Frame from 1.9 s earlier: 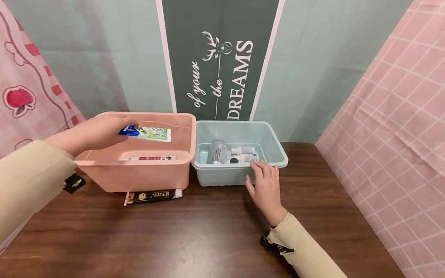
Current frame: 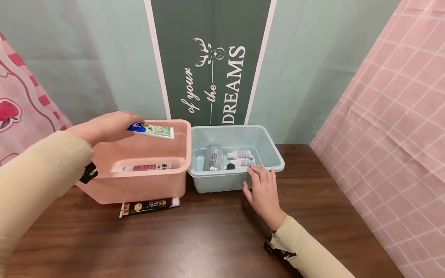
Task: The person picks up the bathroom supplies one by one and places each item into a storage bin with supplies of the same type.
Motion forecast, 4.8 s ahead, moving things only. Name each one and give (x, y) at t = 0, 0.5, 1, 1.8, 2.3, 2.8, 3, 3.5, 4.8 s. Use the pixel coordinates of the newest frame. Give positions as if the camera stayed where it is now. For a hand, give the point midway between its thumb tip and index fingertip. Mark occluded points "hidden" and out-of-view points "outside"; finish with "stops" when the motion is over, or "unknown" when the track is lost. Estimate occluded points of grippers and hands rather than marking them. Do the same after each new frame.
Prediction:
green and blue toothpaste tube: (151, 130) (152, 131) (153, 135) (148, 148) (159, 168) stops
left hand: (142, 130) (143, 129) (144, 131) (142, 118) (135, 124) (137, 131) (139, 135) (137, 139) (138, 148)

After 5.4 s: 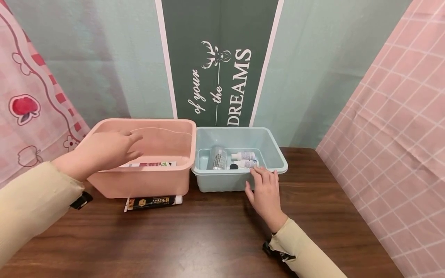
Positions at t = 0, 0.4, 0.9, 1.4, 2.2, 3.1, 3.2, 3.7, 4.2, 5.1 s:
black toothpaste tube with white cap: (153, 202) (153, 202) (153, 202) (153, 202) (153, 202) (153, 202) (153, 202) (153, 202) (153, 202) (163, 200)
left hand: (142, 147) (140, 151) (141, 157) (143, 163) (144, 175) (148, 182) (149, 183) (149, 191) (153, 199) (158, 209)

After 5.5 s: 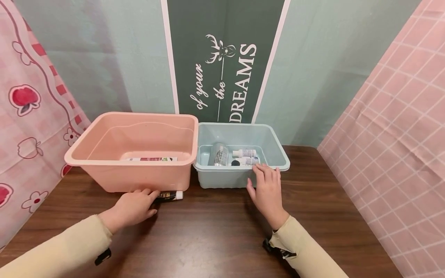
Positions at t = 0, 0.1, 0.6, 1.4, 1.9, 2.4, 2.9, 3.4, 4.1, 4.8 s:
black toothpaste tube with white cap: (165, 196) (166, 196) (166, 202) (160, 205) (156, 200) (153, 198) (147, 190) (147, 185) (145, 178) (139, 168)
left hand: (159, 205) (160, 204) (159, 205) (153, 210) (147, 206) (145, 204) (138, 195) (137, 190) (137, 179) (131, 170)

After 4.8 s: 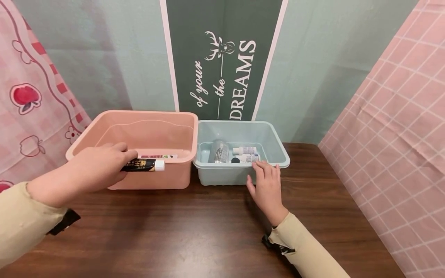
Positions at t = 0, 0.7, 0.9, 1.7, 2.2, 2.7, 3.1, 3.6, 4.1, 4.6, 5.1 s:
black toothpaste tube with white cap: (138, 165) (140, 157) (139, 158) (141, 146) (144, 143) (148, 138) (148, 136) (149, 133) (151, 129) (152, 125) (154, 125)
left hand: (130, 168) (132, 164) (132, 164) (132, 153) (137, 150) (139, 144) (138, 141) (140, 138) (143, 135) (145, 130) (148, 129)

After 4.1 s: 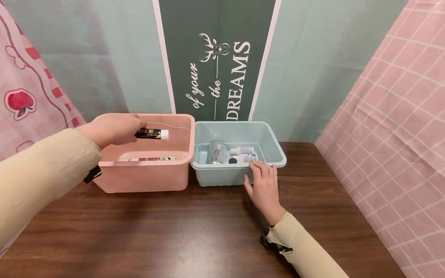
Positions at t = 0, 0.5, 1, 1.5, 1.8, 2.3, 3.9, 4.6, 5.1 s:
black toothpaste tube with white cap: (147, 134) (148, 130) (150, 129) (152, 127) (154, 126) (155, 126) (149, 122) (158, 154) (158, 154)
left hand: (139, 139) (141, 134) (144, 134) (146, 130) (149, 129) (150, 129) (144, 128) (146, 124) (147, 129)

